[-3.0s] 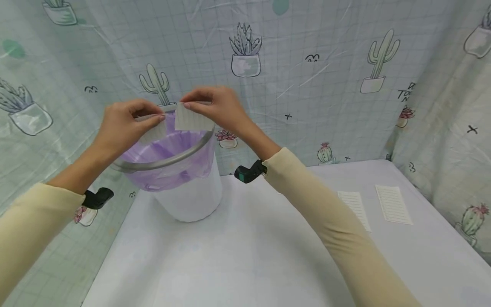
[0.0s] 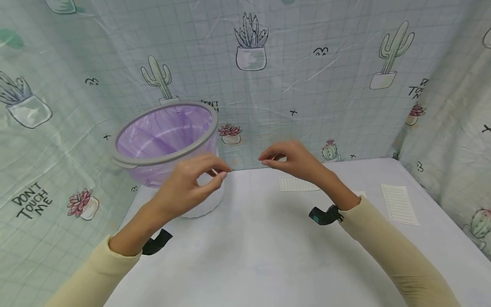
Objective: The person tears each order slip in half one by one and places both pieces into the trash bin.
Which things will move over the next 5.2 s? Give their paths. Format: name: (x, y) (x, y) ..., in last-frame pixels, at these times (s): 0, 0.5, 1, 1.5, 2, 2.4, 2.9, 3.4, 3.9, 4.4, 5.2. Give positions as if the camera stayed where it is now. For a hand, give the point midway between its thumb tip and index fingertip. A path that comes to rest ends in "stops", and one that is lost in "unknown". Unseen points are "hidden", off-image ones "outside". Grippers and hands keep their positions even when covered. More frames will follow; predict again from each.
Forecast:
white paper order slip: (298, 184) (298, 184) (298, 184) (298, 184) (298, 184) (298, 184) (298, 184) (298, 184) (298, 184) (305, 165) (302, 182)
left hand: (227, 176) (245, 188) (253, 195) (253, 193) (258, 192) (268, 190) (279, 186) (289, 184) stops
right hand: (260, 163) (276, 171) (293, 174) (298, 178) (301, 180) (302, 182) (302, 182) (304, 180) (302, 180) (302, 183) (301, 186)

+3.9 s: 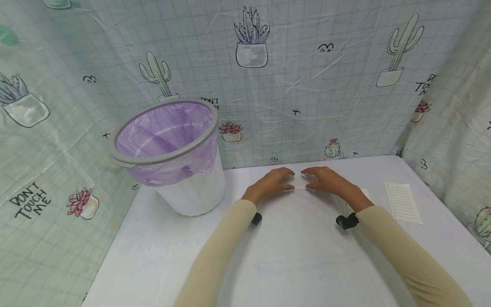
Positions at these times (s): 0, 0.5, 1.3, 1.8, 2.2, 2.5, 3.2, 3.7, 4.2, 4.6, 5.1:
white paper order slip: (299, 181) (298, 182) (297, 183) (298, 182) (296, 182) (295, 182) (291, 181) (290, 177) (288, 178) (299, 179) (300, 190)
left hand: (293, 182) (293, 184) (292, 184) (294, 182) (293, 177) (292, 176) (288, 173) (286, 171) (285, 175) (272, 171) (265, 172)
right hand: (304, 181) (303, 184) (302, 187) (302, 182) (298, 180) (296, 178) (293, 175) (291, 173) (289, 177) (291, 179) (296, 182)

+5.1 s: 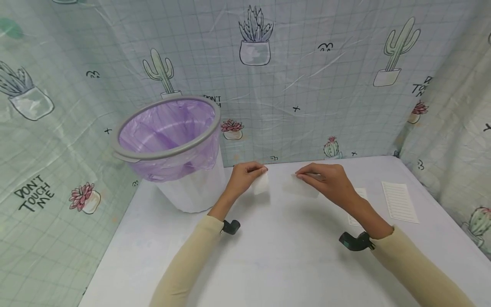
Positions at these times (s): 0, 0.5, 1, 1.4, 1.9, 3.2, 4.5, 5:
white paper order slip: (302, 185) (300, 187) (299, 187) (298, 188) (293, 189) (284, 190) (275, 189) (270, 188)
torn half of order slip: (261, 183) (261, 184) (260, 184) (259, 183) (259, 184) (250, 186) (240, 186) (235, 184)
left hand: (266, 169) (265, 171) (266, 173) (265, 175) (266, 177) (257, 178) (244, 178) (239, 177)
right hand: (297, 178) (297, 181) (295, 180) (294, 181) (289, 183) (282, 183) (272, 181) (267, 181)

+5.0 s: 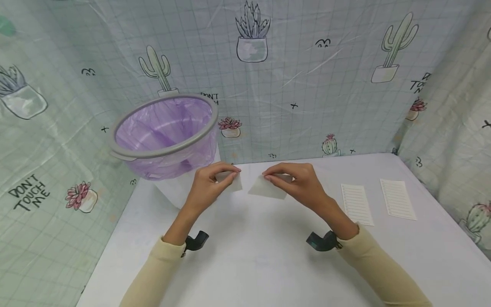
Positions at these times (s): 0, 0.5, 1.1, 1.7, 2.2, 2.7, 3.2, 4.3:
white paper order slip: (268, 186) (262, 185) (257, 183) (252, 181) (249, 178) (237, 173) (222, 169) (190, 137)
torn half of order slip: (232, 182) (227, 182) (216, 179) (212, 172) (206, 169) (192, 162) (175, 153) (155, 129)
left hand: (237, 174) (231, 175) (223, 173) (218, 165) (212, 162) (200, 156) (183, 145) (168, 116)
right hand: (265, 178) (259, 177) (254, 175) (249, 173) (244, 169) (231, 163) (217, 160) (181, 125)

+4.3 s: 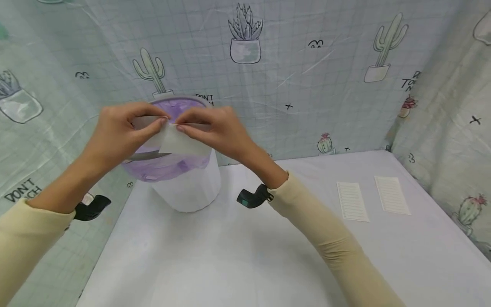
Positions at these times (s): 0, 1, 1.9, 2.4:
white paper order slip: (185, 140) (164, 115) (177, 117) hidden
torn half of order slip: (150, 133) (125, 121) (134, 119) hidden
left hand: (162, 120) (137, 104) (141, 101) (147, 106)
right hand: (175, 129) (148, 101) (161, 109) (162, 109)

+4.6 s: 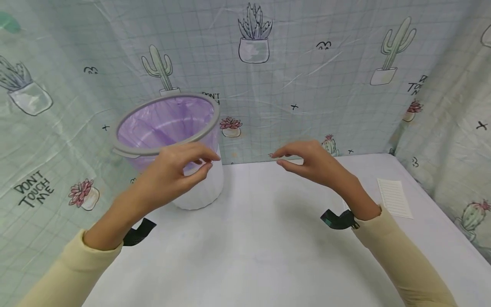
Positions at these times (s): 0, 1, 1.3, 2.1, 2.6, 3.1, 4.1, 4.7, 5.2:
white paper order slip: (348, 213) (348, 213) (348, 213) (348, 213) (348, 213) (348, 213) (352, 201) (348, 198) (347, 203)
left hand: (212, 166) (258, 185) (268, 194) (295, 201) (319, 203) (338, 209) (343, 216) (340, 210) (340, 211)
right hand: (275, 162) (319, 180) (329, 185) (347, 191) (356, 192) (356, 194) (355, 200) (351, 203) (345, 204)

